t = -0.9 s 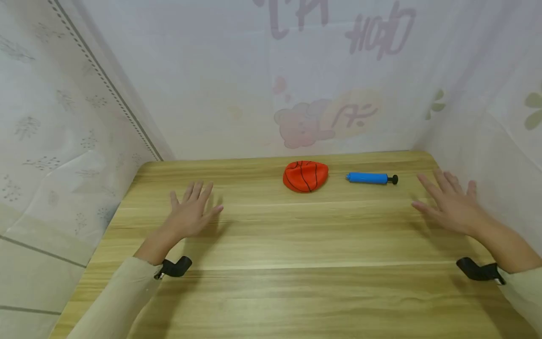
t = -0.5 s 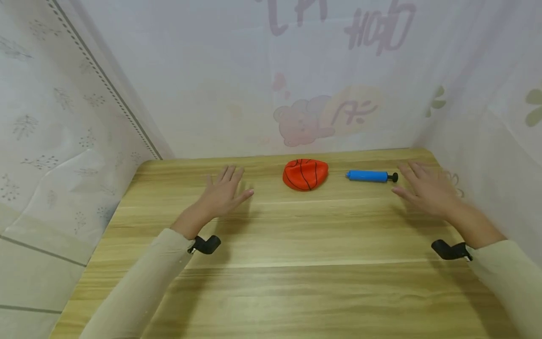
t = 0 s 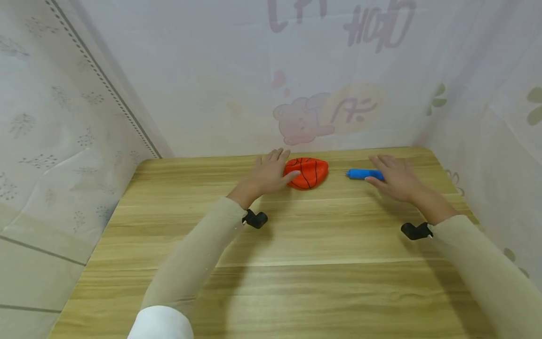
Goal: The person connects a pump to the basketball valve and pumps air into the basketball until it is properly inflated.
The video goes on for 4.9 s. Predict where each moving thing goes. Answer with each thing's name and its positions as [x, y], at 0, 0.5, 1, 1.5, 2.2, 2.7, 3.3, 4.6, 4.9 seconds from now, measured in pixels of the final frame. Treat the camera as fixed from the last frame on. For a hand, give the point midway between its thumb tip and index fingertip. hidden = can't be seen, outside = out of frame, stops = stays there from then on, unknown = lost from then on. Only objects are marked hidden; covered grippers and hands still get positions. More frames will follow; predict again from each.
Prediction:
small orange basketball: [307, 173] [307, 173] [310, 171] [310, 170] [294, 172] [296, 173] [289, 174] [297, 181] [295, 181]
blue hand pump: [368, 174] [368, 174] [366, 174] [367, 176] [369, 173] [370, 173] [363, 178] [358, 190] [355, 192]
left hand: [287, 161] [310, 163] [311, 175] [307, 176] [301, 171] [301, 174] [303, 180] [311, 191] [309, 191]
right hand: [363, 167] [353, 171] [354, 174] [355, 175] [359, 173] [360, 174] [352, 179] [344, 195] [342, 197]

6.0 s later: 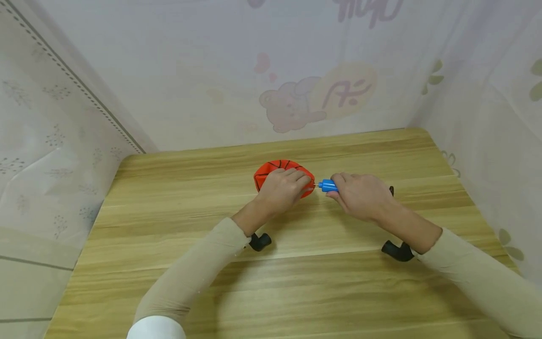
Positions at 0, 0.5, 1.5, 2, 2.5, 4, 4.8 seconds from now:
small orange basketball: [285, 177] [285, 179] [283, 175] [269, 170] [262, 173] stops
blue hand pump: [346, 187] [343, 189] [340, 189] [327, 181] [315, 182] [306, 193] [305, 193]
left hand: [302, 184] [305, 186] [304, 184] [288, 176] [277, 173] [316, 196] [311, 199]
right hand: [329, 192] [325, 193] [322, 191] [333, 185] [338, 195] [323, 217] [322, 220]

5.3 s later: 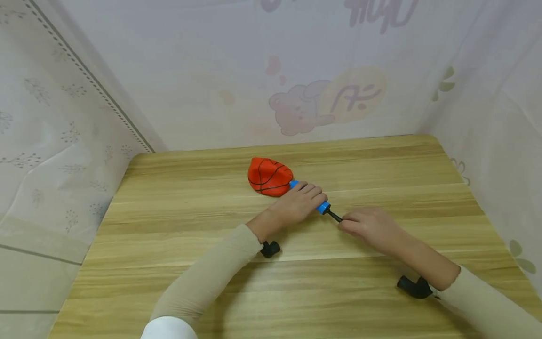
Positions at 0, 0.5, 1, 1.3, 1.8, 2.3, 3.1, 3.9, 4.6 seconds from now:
right hand: [336, 231] [359, 252] [341, 234] [331, 224] [336, 228] [353, 248] [331, 225] [335, 230] [347, 237]

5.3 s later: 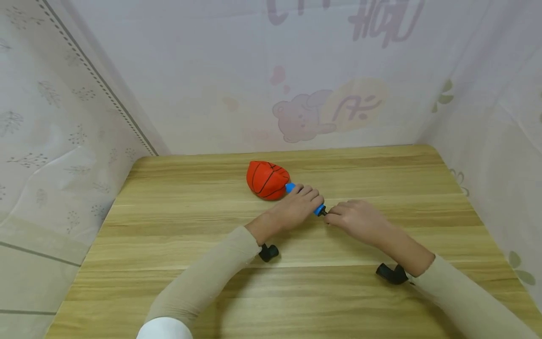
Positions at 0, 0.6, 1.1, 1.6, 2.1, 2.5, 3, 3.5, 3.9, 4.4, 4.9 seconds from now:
right hand: [323, 223] [352, 246] [345, 238] [325, 224] [353, 242] [353, 240] [329, 223] [334, 228] [356, 244] [345, 231] [326, 220]

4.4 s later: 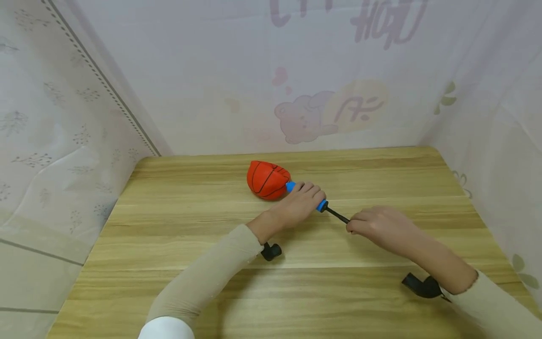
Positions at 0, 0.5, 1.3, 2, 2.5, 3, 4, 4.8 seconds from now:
right hand: [347, 232] [328, 221] [364, 240] [329, 219] [343, 234] [355, 237] [341, 228] [341, 226]

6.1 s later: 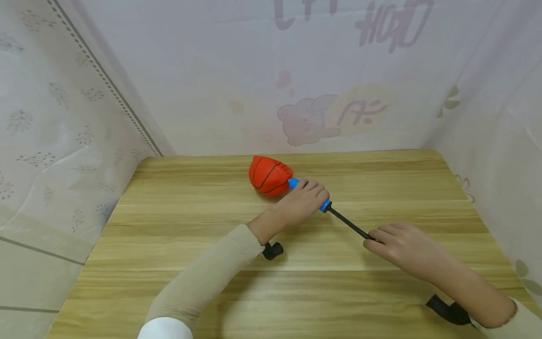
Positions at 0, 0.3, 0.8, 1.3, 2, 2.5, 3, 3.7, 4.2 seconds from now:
right hand: [365, 245] [350, 230] [336, 220] [363, 245] [342, 229] [340, 227] [366, 248] [335, 224] [340, 229]

